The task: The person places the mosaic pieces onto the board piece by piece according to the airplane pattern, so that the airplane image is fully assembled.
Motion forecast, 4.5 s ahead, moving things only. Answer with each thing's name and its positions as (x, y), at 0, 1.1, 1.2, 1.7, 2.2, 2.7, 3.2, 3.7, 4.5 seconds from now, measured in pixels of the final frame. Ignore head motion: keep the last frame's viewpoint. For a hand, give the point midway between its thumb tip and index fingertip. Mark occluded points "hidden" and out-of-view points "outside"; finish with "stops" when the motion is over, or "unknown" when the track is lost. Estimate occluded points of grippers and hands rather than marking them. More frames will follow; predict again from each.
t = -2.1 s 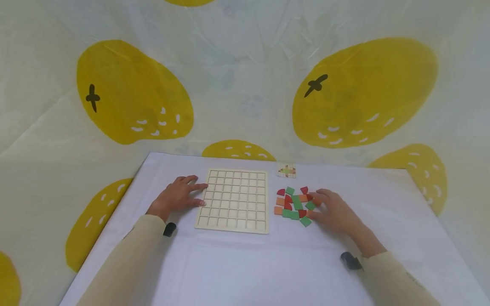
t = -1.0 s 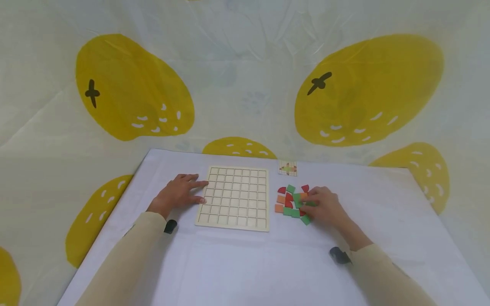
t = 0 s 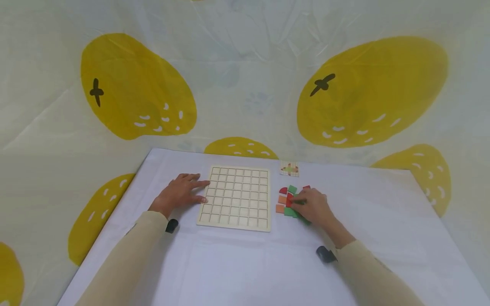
red quarter-circle mosaic piece: (289, 205) (288, 203) (288, 203) (289, 203) (288, 202) (286, 201) (282, 199) (279, 198) (273, 195)
right hand: (295, 204) (292, 203) (293, 204) (293, 203) (292, 205) (291, 205) (288, 203) (283, 201) (277, 198)

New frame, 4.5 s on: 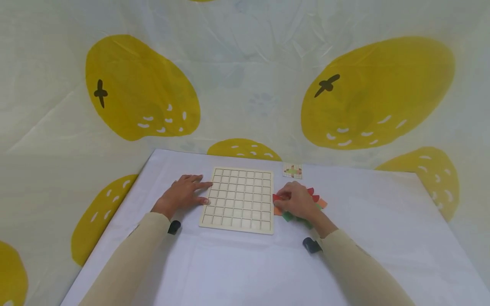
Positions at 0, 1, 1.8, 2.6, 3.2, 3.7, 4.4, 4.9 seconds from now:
red quarter-circle mosaic piece: (276, 197) (270, 195) (267, 191) stops
right hand: (280, 200) (274, 197) (270, 194) (270, 192) (269, 192) (270, 192) (281, 209) (282, 213)

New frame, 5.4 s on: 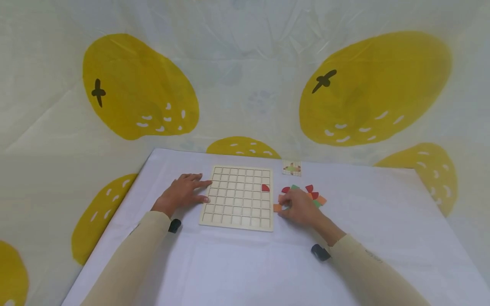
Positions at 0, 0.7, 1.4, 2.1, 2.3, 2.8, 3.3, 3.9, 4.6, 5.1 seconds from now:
orange square mosaic piece: (277, 207) (277, 207) (276, 206) (272, 204) (272, 203) (271, 202) (270, 201) (268, 200) (266, 199) (267, 196)
right hand: (282, 210) (283, 209) (282, 208) (277, 206) (277, 205) (276, 204) (275, 203) (274, 202) (273, 201) (272, 198)

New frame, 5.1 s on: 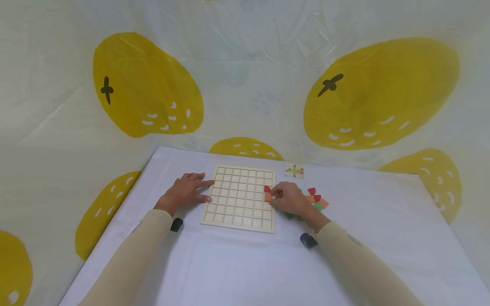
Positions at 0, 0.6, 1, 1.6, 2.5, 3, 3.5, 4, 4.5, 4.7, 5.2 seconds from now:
right hand: (274, 199) (273, 199) (273, 199) (273, 199) (272, 198) (281, 196) (299, 199) (312, 203) (315, 212) stops

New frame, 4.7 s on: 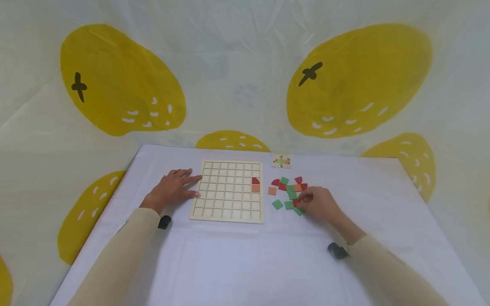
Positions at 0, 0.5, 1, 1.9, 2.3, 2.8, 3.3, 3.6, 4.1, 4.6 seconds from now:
red quarter-circle mosaic piece: (296, 202) (296, 201) (293, 197) (293, 196) (291, 196) (284, 196) (277, 196) (273, 196) (271, 196) (267, 195)
right hand: (302, 203) (302, 203) (299, 198) (296, 200) (294, 200) (286, 200) (279, 198) (276, 199) (273, 198) (270, 199)

